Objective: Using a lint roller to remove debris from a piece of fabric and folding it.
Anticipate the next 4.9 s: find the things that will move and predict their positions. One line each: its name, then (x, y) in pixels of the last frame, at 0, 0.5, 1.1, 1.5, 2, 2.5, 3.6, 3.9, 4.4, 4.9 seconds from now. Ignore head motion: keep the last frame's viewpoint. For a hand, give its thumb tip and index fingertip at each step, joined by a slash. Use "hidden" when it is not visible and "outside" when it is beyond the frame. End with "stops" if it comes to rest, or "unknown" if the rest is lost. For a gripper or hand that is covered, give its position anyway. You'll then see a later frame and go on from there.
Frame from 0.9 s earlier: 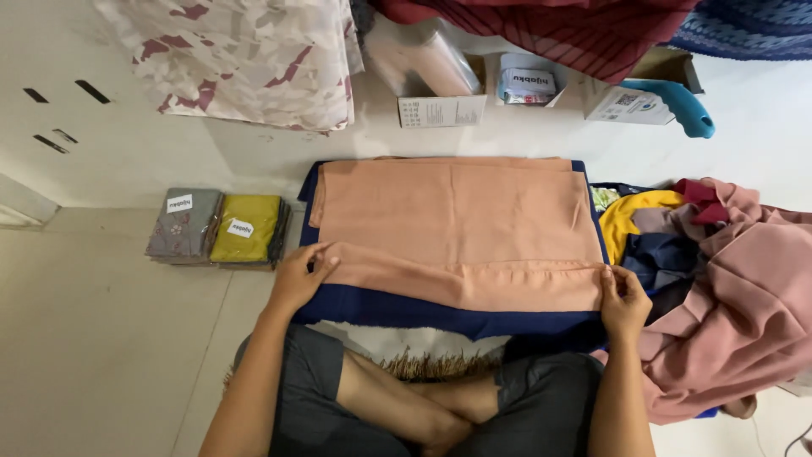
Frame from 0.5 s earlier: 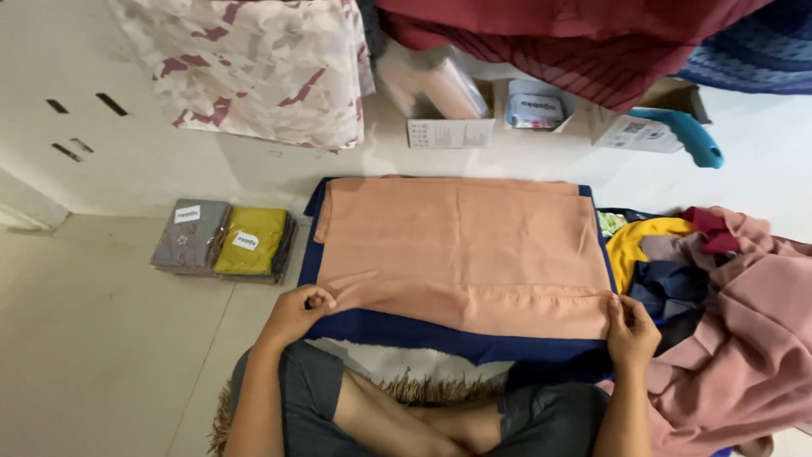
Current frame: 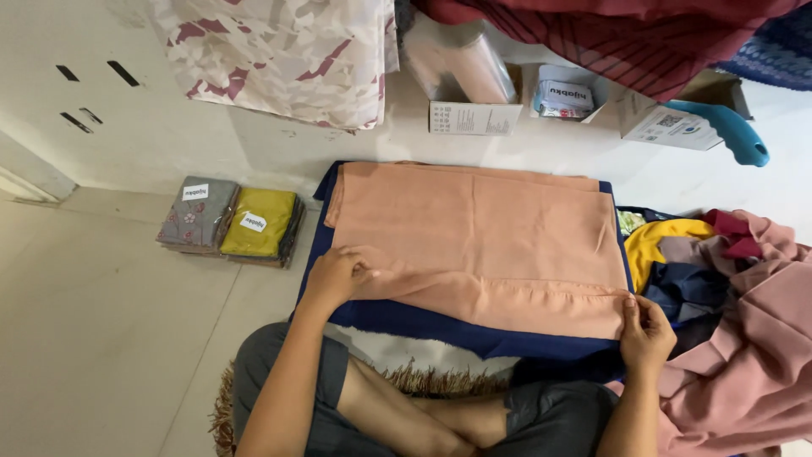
peach fabric: (476, 246) (473, 244) (469, 247) (465, 248) (461, 244) (466, 242) (463, 254) (462, 263) (455, 264) (463, 263)
left hand: (372, 272)/(364, 271) (364, 253)/(359, 242) (356, 264)/(345, 258) (335, 256)/(329, 258) (343, 244)/(340, 240) (321, 245)/(315, 243) (317, 245)/(313, 240) (297, 258)/(290, 253) (339, 257)/(338, 254) (324, 252)/(322, 251)
right hand: (632, 299)/(630, 297) (629, 297)/(627, 294) (634, 305)/(634, 305) (633, 315)/(632, 308) (602, 264)/(605, 263) (631, 289)/(630, 294) (632, 299)/(629, 304) (665, 325)/(663, 324) (586, 284)/(587, 279) (639, 305)/(640, 304)

